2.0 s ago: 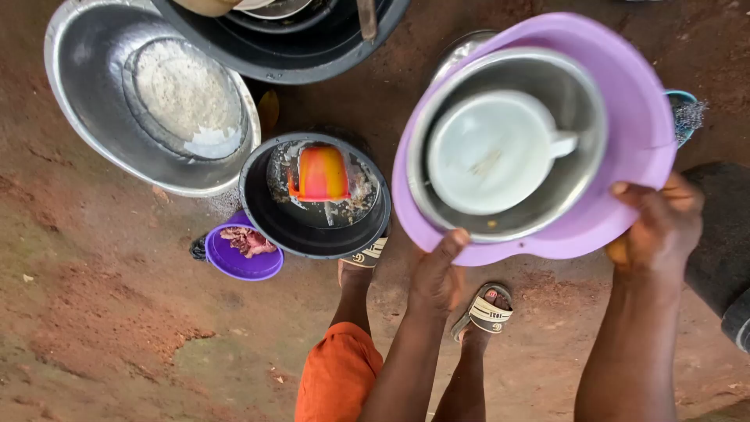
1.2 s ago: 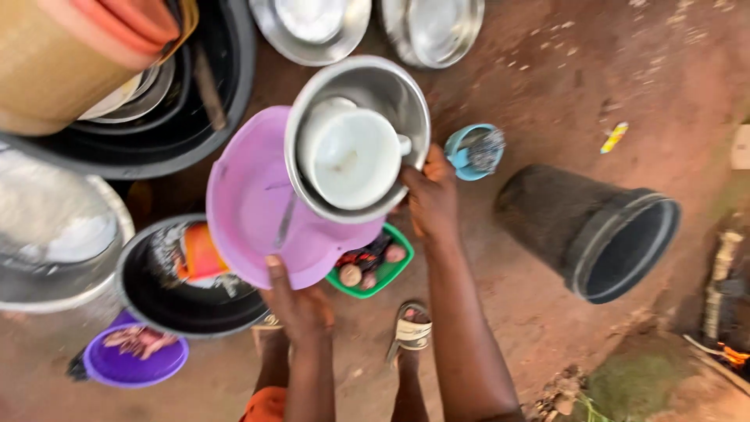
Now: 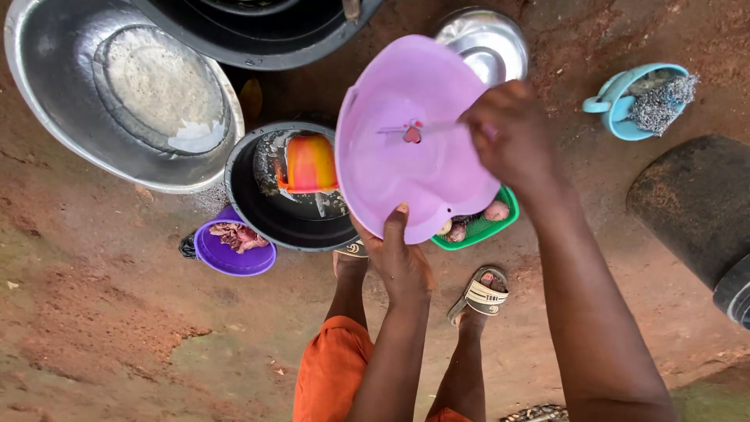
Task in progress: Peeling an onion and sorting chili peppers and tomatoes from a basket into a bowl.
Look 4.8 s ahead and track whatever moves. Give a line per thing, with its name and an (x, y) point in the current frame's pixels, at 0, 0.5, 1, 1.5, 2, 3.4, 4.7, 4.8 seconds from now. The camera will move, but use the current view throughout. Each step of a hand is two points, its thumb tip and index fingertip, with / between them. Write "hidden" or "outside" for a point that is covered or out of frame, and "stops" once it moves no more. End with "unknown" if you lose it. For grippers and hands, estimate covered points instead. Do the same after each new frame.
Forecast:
lilac heart-shaped plastic bowl: (418, 138) (449, 171) (614, 237) (566, 244) stops
pale-skinned onion: (444, 227) (444, 227) (444, 227) (444, 227) (444, 227) (588, 345) (663, 357) (664, 357)
left hand: (402, 210)/(362, 184) (422, 234)/(389, 202) (457, 256)/(448, 227) (452, 271)/(449, 254) (440, 276)/(435, 259) (517, 306)/(515, 269) (579, 328)/(582, 311) (582, 331)/(580, 312)
right hand: (470, 125)/(467, 121) (510, 102)/(520, 81) (544, 246)/(552, 229) (519, 256)/(495, 252) (459, 240)/(470, 223) (522, 295)/(524, 275) (577, 331)/(596, 299) (575, 330)/(600, 299)

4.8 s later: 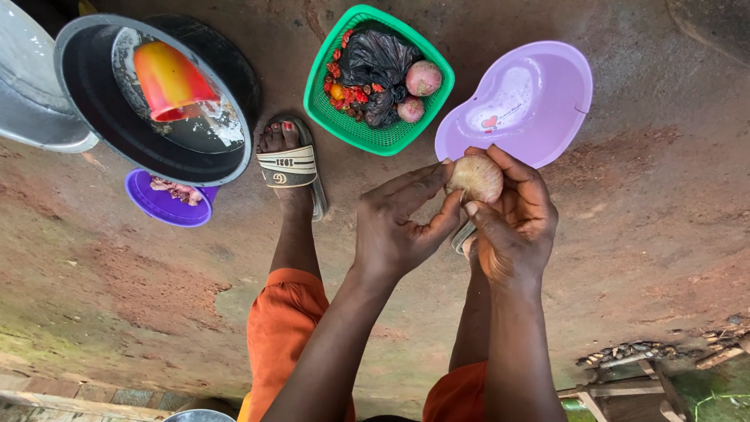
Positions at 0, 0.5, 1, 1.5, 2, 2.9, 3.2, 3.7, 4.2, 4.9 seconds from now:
pale-skinned onion: (476, 179) (470, 178) (479, 179) (488, 184) (486, 192) (477, 198) (487, 189) (478, 188) (485, 186) (468, 195)
left hand: (462, 200)/(449, 172) (446, 185)/(438, 172) (433, 185)/(426, 168) (430, 185)/(425, 170) (450, 204)/(450, 182) (425, 183)/(421, 173) (444, 204)/(433, 171) (438, 195)/(433, 170) (406, 172)/(411, 166) (475, 222)/(410, 186)
right hand: (466, 205)/(497, 150) (452, 210)/(484, 155) (462, 215)/(489, 147) (496, 207)/(485, 146) (482, 203)/(476, 148) (480, 203)/(475, 160) (493, 196)/(490, 156) (467, 203)/(488, 164) (500, 195)/(484, 145) (476, 196)/(470, 158)

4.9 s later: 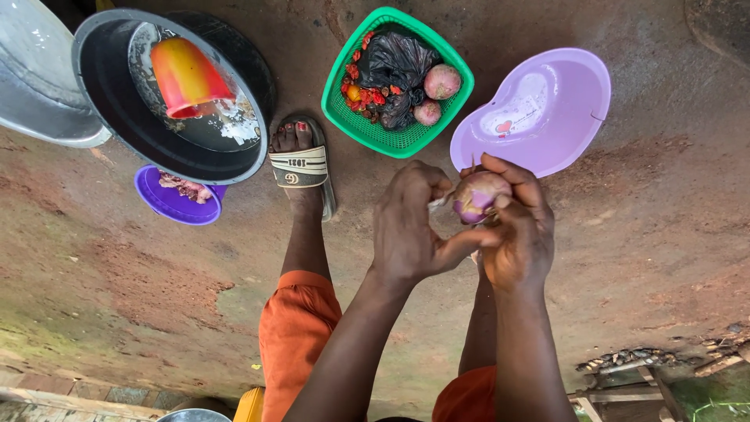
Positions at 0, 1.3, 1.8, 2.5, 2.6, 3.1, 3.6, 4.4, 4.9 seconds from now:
pale-skinned onion: (482, 197) (487, 213) (493, 205) (491, 222) (493, 223) (513, 210) (494, 215) (477, 211) (489, 201)
left hand: (513, 227)/(443, 189) (462, 206)/(461, 194) (492, 211)/(456, 207) (469, 220)/(480, 199) (473, 216)/(475, 205) (435, 188)/(455, 158) (479, 228)/(487, 203) (453, 194)/(444, 187) (437, 179)/(433, 170)
right hand: (502, 199)/(494, 161) (500, 209)/(497, 181) (519, 206)/(508, 184) (526, 220)/(488, 190) (532, 219)/(485, 187) (594, 199)/(533, 183) (542, 194)/(478, 195) (484, 201)/(490, 184) (533, 182)/(511, 167)

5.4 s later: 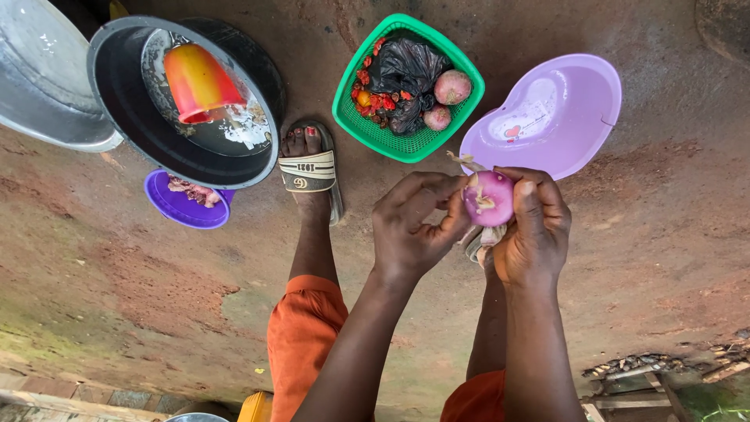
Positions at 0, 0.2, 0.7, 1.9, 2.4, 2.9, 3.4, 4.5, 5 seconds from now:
pale-skinned onion: (489, 198) (495, 198) (496, 194) (505, 194) (501, 205) (506, 214) (556, 184) (535, 117) (535, 117)
large red onion: (452, 87) (452, 87) (452, 87) (452, 87) (452, 87) (452, 87) (452, 87) (424, 177) (462, 202)
papery onion peels: hidden hidden (457, 172) (471, 161) hidden hidden hidden (405, 168) (405, 168)
left hand: (461, 193)/(460, 178) (443, 185)/(450, 173) (435, 176)/(436, 161) (445, 187)/(447, 179) (504, 254)/(489, 160) (490, 235)/(496, 179) (472, 187)/(447, 215) (413, 173)/(409, 173) (460, 214)/(451, 180)
right hand: (531, 187)/(512, 176) (543, 184)/(514, 174) (524, 192)/(503, 163) (554, 184)/(510, 155) (538, 185)/(516, 178) (510, 189)/(508, 179) (595, 164)/(586, 165) (441, 190)/(459, 161) (506, 194)/(476, 185)

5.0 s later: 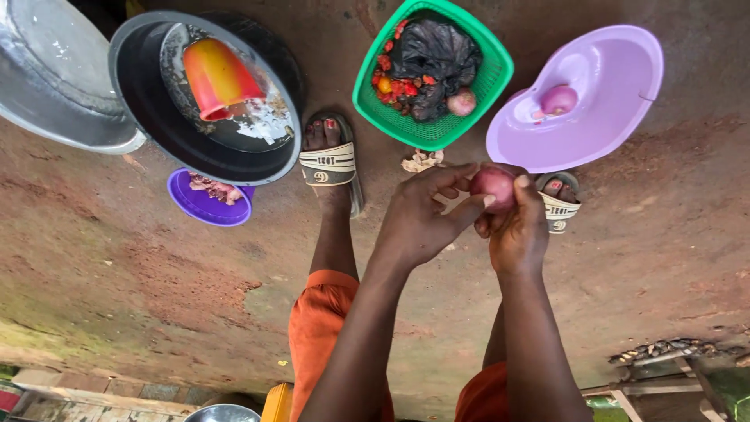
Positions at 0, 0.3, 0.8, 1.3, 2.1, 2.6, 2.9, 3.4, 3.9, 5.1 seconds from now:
large red onion: (493, 189) (555, 193) (595, 175) (595, 171) (572, 165) (581, 167) (585, 166) (565, 165) (581, 167) (583, 163)
left hand: (485, 202)/(474, 166) (502, 187)/(500, 176) (513, 199)/(510, 187) (519, 190)/(513, 179) (499, 172)/(498, 164) (492, 159)/(493, 160) (515, 164)/(488, 158) (517, 172)/(505, 175) (512, 172)/(501, 165) (528, 185)/(517, 172)
right hand: (532, 179)/(498, 171) (559, 178)/(515, 172) (554, 178)/(543, 158) (586, 181)/(559, 150) (561, 204)/(560, 142) (561, 204)/(578, 178) (565, 204)/(590, 169) (552, 191)/(565, 148) (568, 192)/(593, 152) (550, 195)/(593, 175)

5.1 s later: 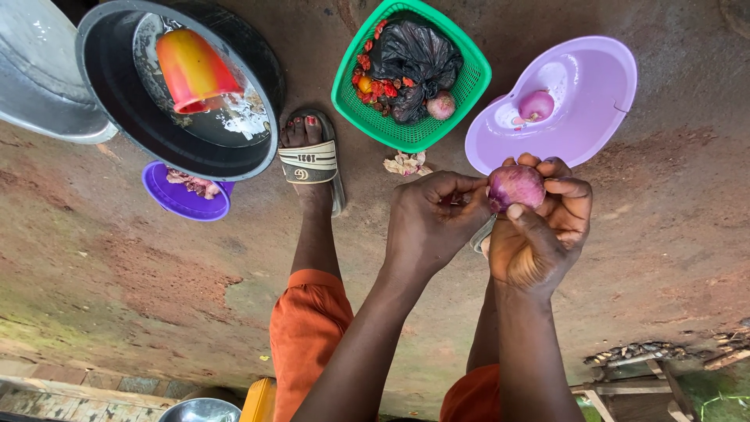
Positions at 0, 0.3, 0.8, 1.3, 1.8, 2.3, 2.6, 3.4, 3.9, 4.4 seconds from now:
large red onion: (516, 189) (516, 190) (524, 191) (525, 195) (546, 197) (540, 185) (525, 184) (507, 172) (491, 174) (500, 178)
left hand: (492, 198)/(484, 184) (487, 194)/(481, 185) (498, 198)/(493, 179) (491, 195)/(480, 185) (477, 191)/(468, 189) (478, 250)/(455, 177) (455, 207)/(461, 179) (480, 189)/(477, 186) (470, 174)/(463, 159) (476, 182)/(471, 165)
right hand: (513, 209)/(553, 191) (518, 210)/(559, 188) (522, 212)/(562, 194) (536, 214)/(571, 186) (588, 205)/(568, 176) (594, 184)/(565, 163) (556, 181)/(559, 162) (534, 179)/(532, 152) (492, 199)/(514, 152) (495, 210)/(533, 170)

